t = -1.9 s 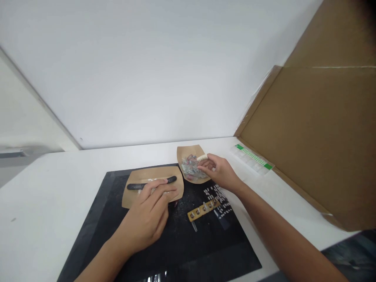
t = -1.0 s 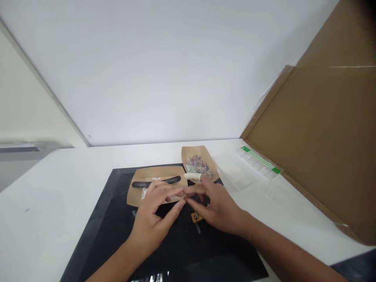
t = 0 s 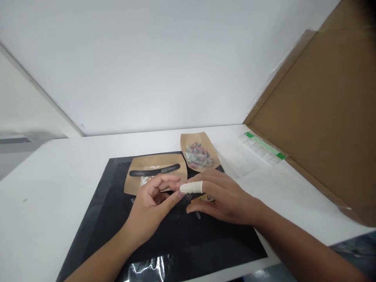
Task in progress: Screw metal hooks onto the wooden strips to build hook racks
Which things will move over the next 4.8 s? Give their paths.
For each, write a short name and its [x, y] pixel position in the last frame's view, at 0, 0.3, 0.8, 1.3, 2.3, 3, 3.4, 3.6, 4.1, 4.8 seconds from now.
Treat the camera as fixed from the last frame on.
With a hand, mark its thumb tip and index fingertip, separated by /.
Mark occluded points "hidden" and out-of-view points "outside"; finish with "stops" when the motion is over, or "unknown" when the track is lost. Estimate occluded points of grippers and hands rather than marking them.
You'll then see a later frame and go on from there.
clear plastic nail tip: [186, 195] [190, 198] [199, 199] [197, 201] hidden hidden hidden hidden hidden hidden
left hand: [183, 191]/[180, 180] [186, 196]/[180, 183] [184, 205]/[194, 202] [189, 216]/[194, 213] [192, 208]/[196, 206] [196, 209]/[195, 209] [198, 209]/[195, 209] [197, 209]/[196, 208] [197, 208]/[200, 203] [191, 203]/[193, 202]
right hand: [189, 211]/[182, 191] [189, 211]/[189, 196] [200, 208]/[201, 193] [195, 210]/[205, 200] [194, 212]/[199, 200] [204, 210]/[200, 186] [204, 204]/[200, 189] [206, 203]/[201, 189] [206, 205]/[199, 190] [205, 208]/[201, 192]

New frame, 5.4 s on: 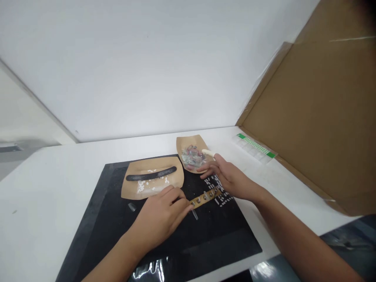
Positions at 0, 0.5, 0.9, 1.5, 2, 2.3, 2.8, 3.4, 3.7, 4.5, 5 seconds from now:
wooden strip with metal studs: [204, 198] [205, 198] [205, 198] [204, 197] [199, 194] [197, 195] [195, 197] [196, 196] [196, 196] [192, 197] [190, 197]
clear plastic nail tip: hidden hidden hidden hidden hidden hidden [211, 184] [193, 194] [191, 197] [183, 206] [178, 211]
left hand: [189, 206]/[189, 208] [195, 206]/[195, 205] [195, 206]/[196, 207] [196, 207]/[197, 200] [187, 201]/[189, 198] [184, 202]/[186, 200] [187, 204]/[187, 197] [188, 197]/[192, 197] [187, 193]/[191, 196] [187, 194]/[187, 202] [172, 187]/[172, 200]
right hand: [210, 166]/[206, 166] [210, 168]/[213, 162] [228, 158]/[224, 163] [215, 174]/[224, 170] [220, 195]/[219, 187] [221, 196]/[219, 189] [213, 187]/[214, 183] [194, 196]/[201, 185] [193, 203]/[197, 193] [189, 202]/[186, 190] [183, 206]/[188, 194]

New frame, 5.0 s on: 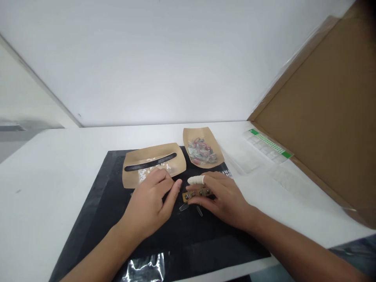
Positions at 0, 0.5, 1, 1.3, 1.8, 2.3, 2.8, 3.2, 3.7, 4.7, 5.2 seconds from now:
clear plastic nail tip: [199, 211] [199, 211] [199, 211] [199, 211] [199, 211] [199, 211] [199, 211] [199, 211] [199, 211] [204, 196] [206, 189]
left hand: [179, 182]/[177, 195] [183, 194]/[183, 198] [186, 196]/[189, 200] [188, 196]/[190, 197] [190, 202]/[191, 195] [188, 198]/[191, 202] [189, 199]/[189, 202] [189, 200]/[190, 198] [188, 201]/[188, 190] [184, 193]/[188, 191] [183, 189]/[184, 189]
right hand: [189, 202]/[195, 190] [187, 201]/[198, 192] [188, 198]/[196, 192] [189, 200]/[191, 192] [200, 193]/[197, 180] [204, 187]/[201, 177] [204, 196]/[199, 182] [204, 199]/[198, 186] [206, 208]/[197, 190] [202, 210]/[208, 213] [212, 192]/[210, 187]

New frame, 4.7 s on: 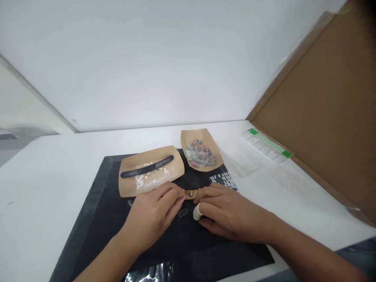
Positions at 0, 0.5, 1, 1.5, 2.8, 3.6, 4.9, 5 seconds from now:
wooden strip with metal studs: [196, 194] [199, 196] [198, 198] [200, 199] [203, 197] [197, 195] stops
clear plastic nail tip: [203, 201] [205, 193] [202, 192] [201, 191] [194, 195] [189, 193] hidden hidden
left hand: [182, 199]/[186, 197] [181, 195]/[182, 195] [175, 202]/[181, 205] [182, 195]/[186, 198] [198, 200]/[193, 203] [182, 192]/[185, 194] [185, 198]/[188, 198] [184, 198]/[189, 198]
right hand: [201, 216]/[207, 219] [211, 198]/[209, 192] [206, 195]/[207, 186] [203, 192]/[210, 181] [194, 211]/[196, 188] [192, 199]/[207, 193] [190, 200]/[203, 193] [190, 200]/[202, 192]

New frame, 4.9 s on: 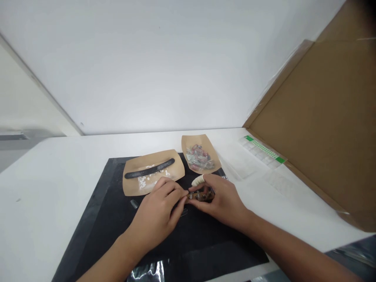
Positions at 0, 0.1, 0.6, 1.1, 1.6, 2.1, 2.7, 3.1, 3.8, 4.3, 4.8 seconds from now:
clear plastic nail tip: [184, 211] [184, 211] hidden hidden hidden hidden hidden hidden [181, 215] [192, 202] [201, 190]
left hand: [185, 197]/[189, 198] [185, 198]/[189, 198] [187, 203]/[194, 199] [188, 199]/[194, 197] [192, 200]/[194, 201] [191, 203]/[194, 199] [191, 201]/[193, 198] [192, 202]/[196, 198] [173, 182]/[180, 169] [171, 185]/[171, 160] [176, 191]/[185, 182]
right hand: [190, 200]/[202, 193] [190, 200]/[201, 193] [192, 205]/[195, 190] [209, 181]/[208, 179] [208, 186]/[208, 181] [210, 182]/[214, 177] [206, 184]/[203, 179] [204, 189]/[201, 181] [191, 218]/[189, 219] [190, 221]/[187, 225] [202, 192]/[198, 189]

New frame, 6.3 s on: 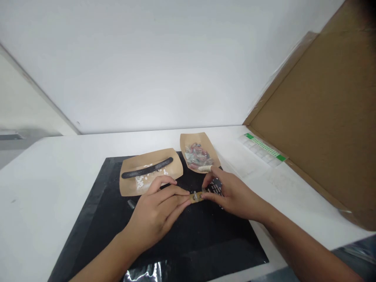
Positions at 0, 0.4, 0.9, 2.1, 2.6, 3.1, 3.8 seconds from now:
wooden strip with metal studs: [196, 197] [195, 198] [203, 195] [205, 197] [207, 193] stops
left hand: [186, 201]/[193, 200] [182, 196]/[193, 191] [199, 206]/[206, 197] [207, 201]/[209, 198] [203, 200]/[206, 198] [203, 199]/[206, 198] [205, 198]/[209, 195]

